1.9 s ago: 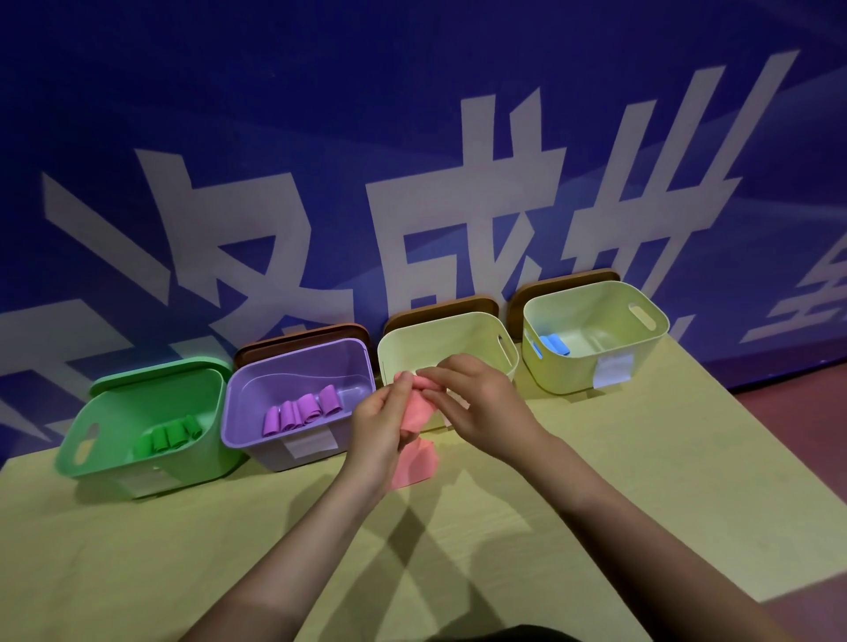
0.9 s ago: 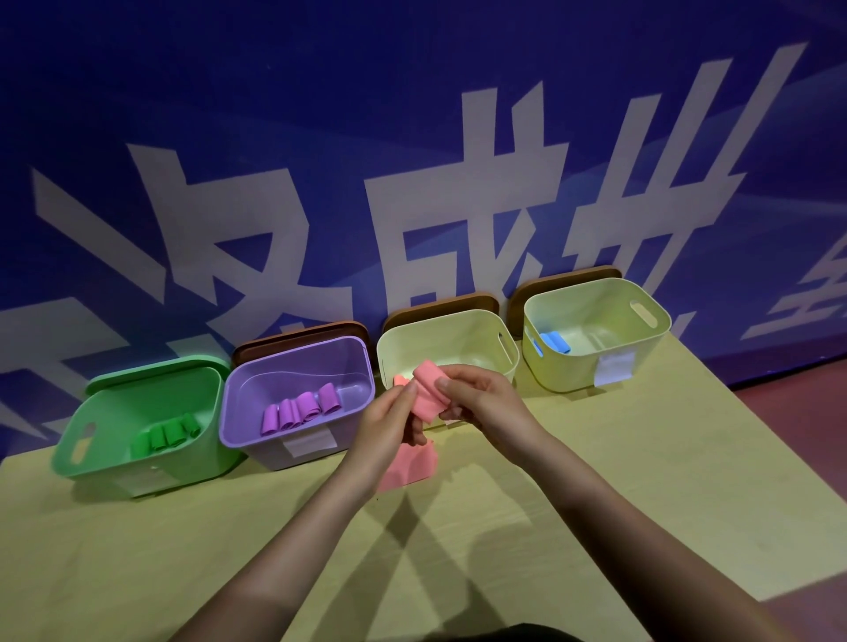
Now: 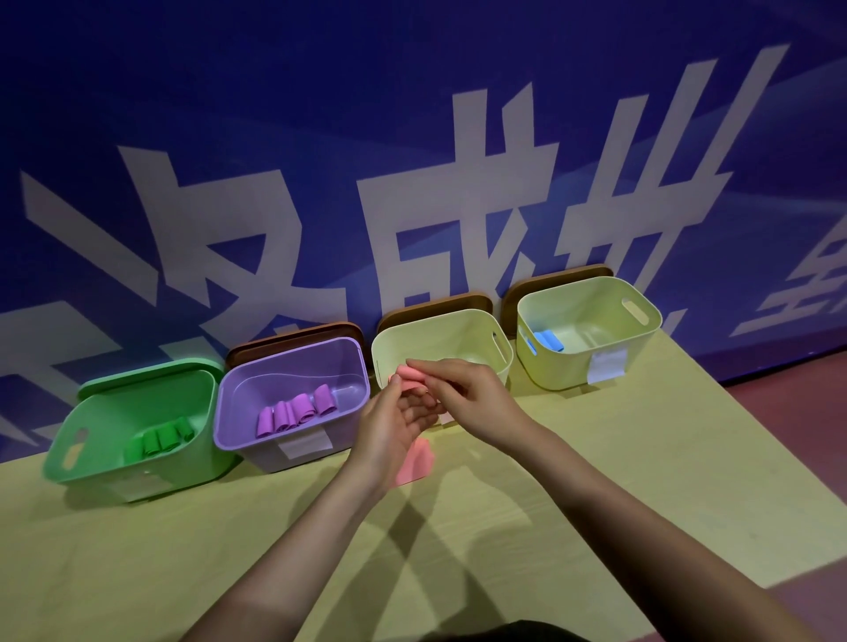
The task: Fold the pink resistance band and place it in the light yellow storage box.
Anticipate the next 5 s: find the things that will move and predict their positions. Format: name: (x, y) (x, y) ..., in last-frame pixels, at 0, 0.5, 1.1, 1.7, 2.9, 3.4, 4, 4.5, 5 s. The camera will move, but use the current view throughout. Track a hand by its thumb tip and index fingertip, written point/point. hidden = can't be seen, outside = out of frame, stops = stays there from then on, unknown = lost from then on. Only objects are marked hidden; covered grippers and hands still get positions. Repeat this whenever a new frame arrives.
pink resistance band: (412, 379) (419, 378) (428, 392) (413, 343) (409, 384) stops
pink resistance band: (413, 461) (413, 461) (413, 461) (413, 461) (413, 461) (413, 461) (413, 461) (397, 455) (395, 455)
left hand: (400, 372)/(428, 384) (403, 376)/(430, 383) (420, 394)/(438, 400) (374, 344)/(374, 345) (371, 352)/(368, 350) (370, 355)/(373, 347) (370, 481)/(380, 477) (385, 471)/(383, 458) (370, 472)/(368, 473)
right hand: (426, 377)/(406, 359) (438, 369)/(432, 355) (436, 382)/(429, 380) (418, 340)/(418, 340) (411, 376)/(419, 383) (409, 334)/(407, 337) (445, 457)/(440, 460) (414, 434)/(422, 449) (414, 436)/(417, 446)

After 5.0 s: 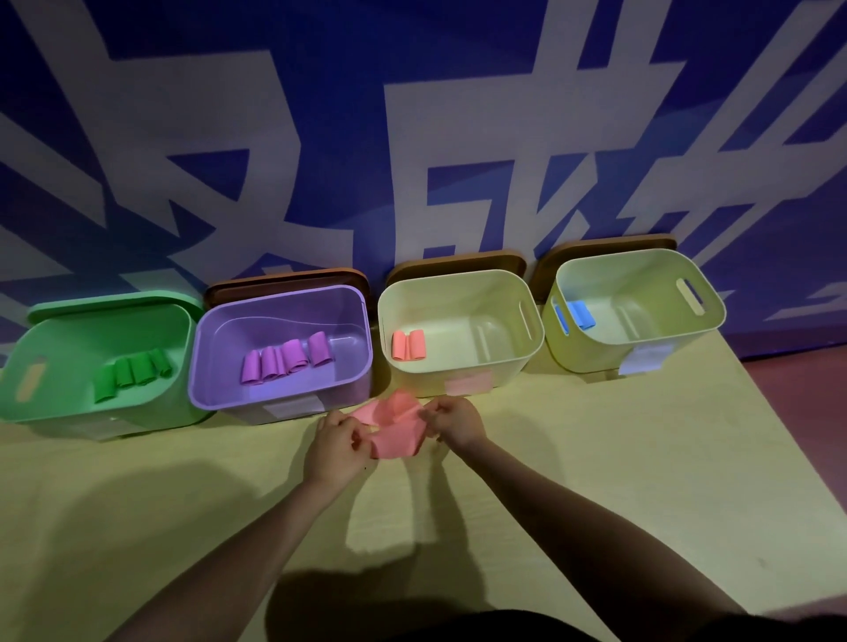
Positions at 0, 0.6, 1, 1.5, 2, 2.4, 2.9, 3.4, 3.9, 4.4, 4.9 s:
pink resistance band: (393, 425) (415, 437) (430, 467) (460, 490) (421, 533) (412, 511) (441, 540) (368, 440) (361, 392) (346, 384) (362, 398)
left hand: (364, 440)/(362, 440) (385, 435)/(410, 454) (401, 427)/(417, 446) (421, 434)/(435, 433) (400, 435)/(407, 450) (376, 434)/(398, 468) (400, 429)/(461, 426) (248, 317)/(286, 305) (256, 322)/(287, 299) (252, 316)/(267, 308) (258, 326)/(260, 320)
right hand: (417, 411)/(420, 423) (432, 397)/(424, 407) (436, 422)/(433, 435) (448, 427)/(436, 436) (429, 438)/(427, 447) (415, 452)/(415, 442) (410, 462)/(404, 476) (427, 502)/(432, 506) (460, 442)/(462, 429) (463, 434)/(464, 434) (469, 418)/(462, 427)

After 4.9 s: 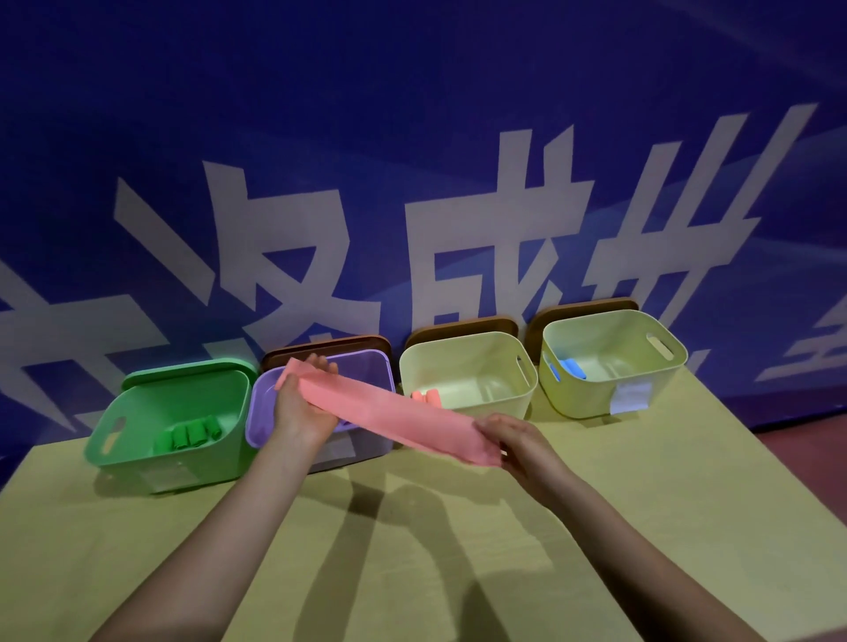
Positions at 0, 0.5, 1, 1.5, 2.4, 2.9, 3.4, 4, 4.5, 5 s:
pink resistance band: (392, 414) (395, 389) (417, 354) (407, 399) (444, 458) (463, 415) (462, 433) (458, 452) (447, 438) (472, 423)
left hand: (315, 362)/(318, 356) (314, 322)/(322, 313) (397, 303)/(434, 306) (345, 296)/(384, 300) (440, 366)/(475, 392) (458, 365)/(479, 371) (445, 368)/(478, 372) (447, 373)/(471, 375) (447, 372)/(475, 386) (457, 366)/(478, 371)
right hand: (477, 424)/(471, 431) (482, 433)/(498, 436) (447, 415)/(439, 387) (427, 450)/(452, 478) (455, 375)/(454, 374) (476, 351)/(473, 351) (483, 372)/(465, 361) (474, 364)/(458, 359) (461, 380)/(460, 391) (470, 363)/(470, 370)

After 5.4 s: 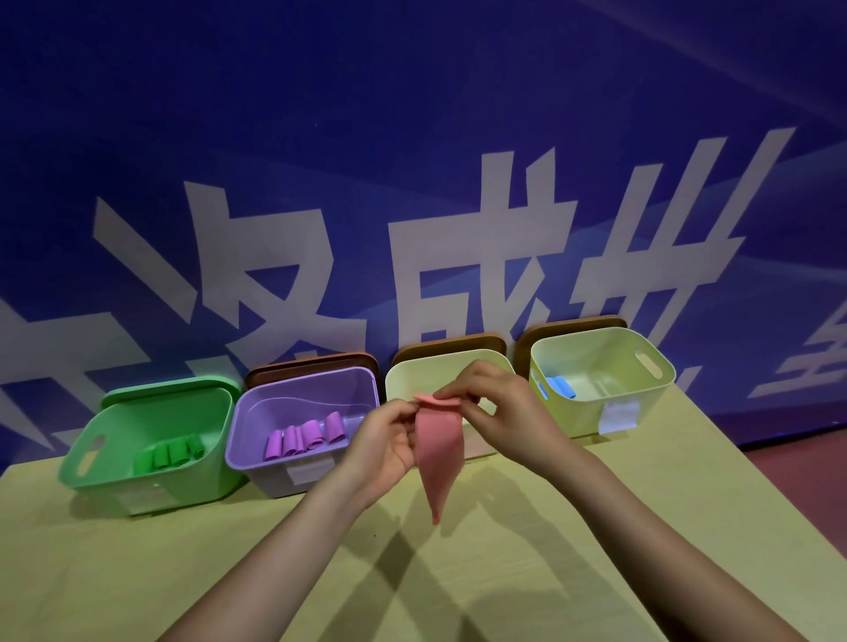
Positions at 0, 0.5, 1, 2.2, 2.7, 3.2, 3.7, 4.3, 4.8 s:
pink resistance band: (438, 450) (432, 448) (425, 460) (406, 486) (401, 495) (416, 501) (411, 486) (411, 457) (417, 435)
left hand: (418, 404)/(437, 407) (419, 392)/(441, 389) (420, 398)/(428, 389) (398, 432)/(408, 428) (393, 427)/(404, 440) (379, 414)/(412, 429) (398, 427)/(425, 433) (388, 402)/(408, 406) (396, 389)/(410, 394)
right hand: (455, 400)/(434, 392) (441, 391)/(433, 390) (436, 400)/(443, 414) (419, 435)/(417, 447) (406, 443)/(411, 454) (422, 432)/(429, 448) (420, 430)/(412, 421) (418, 405)/(405, 407) (424, 374)/(410, 382)

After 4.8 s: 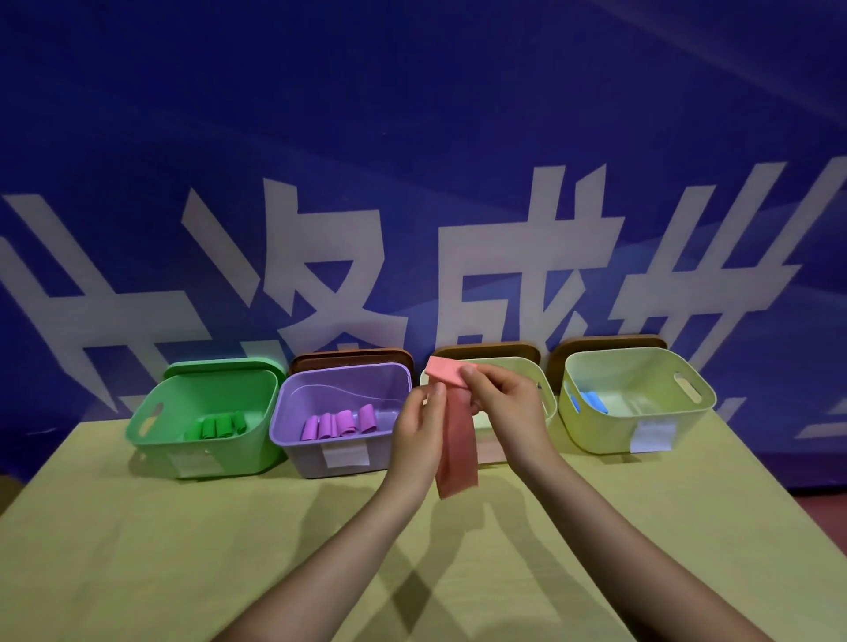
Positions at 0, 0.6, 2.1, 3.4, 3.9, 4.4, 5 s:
left hand: (438, 378)/(451, 385) (446, 388)/(455, 397) (452, 378)/(461, 398) (454, 382)/(467, 398) (460, 383)/(473, 393) (464, 395)/(471, 415) (469, 387)/(475, 404)
right hand: (465, 367)/(452, 373) (472, 369)/(462, 372) (465, 390)/(463, 394) (480, 389)/(477, 382) (484, 391)/(467, 381) (473, 395)/(469, 403) (474, 402)/(474, 404)

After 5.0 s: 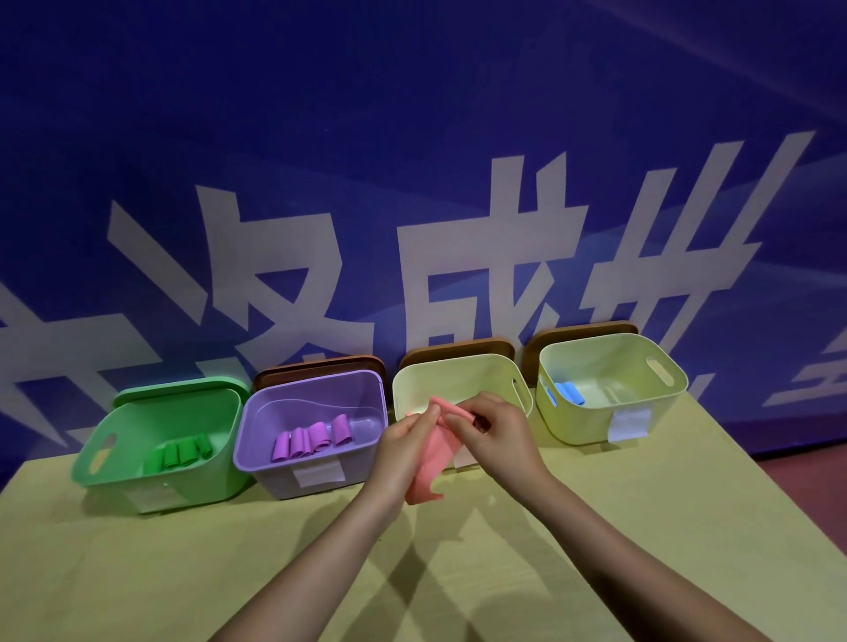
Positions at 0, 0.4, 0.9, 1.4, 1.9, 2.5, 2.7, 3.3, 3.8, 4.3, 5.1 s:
pink resistance band: (435, 446) (444, 429) (436, 434) (443, 427) (433, 441) (445, 434) (442, 429) (448, 423) (434, 422) (453, 420) (454, 397)
left hand: (438, 398)/(446, 416) (432, 410)/(439, 413) (434, 411)/(446, 418) (441, 409)/(445, 426) (420, 409)/(439, 431) (435, 412)/(450, 424) (437, 416)/(447, 427) (433, 431)/(446, 431) (428, 412)/(447, 420) (439, 424)/(456, 427) (447, 383)/(440, 375)
right hand: (445, 413)/(445, 414) (455, 402)/(449, 383) (455, 404)/(444, 388) (457, 409)/(447, 410) (442, 425)/(433, 415) (452, 421)/(442, 423) (451, 423)/(446, 420) (457, 414)/(457, 415) (447, 428)/(433, 417) (462, 423)/(456, 416) (456, 392)/(454, 393)

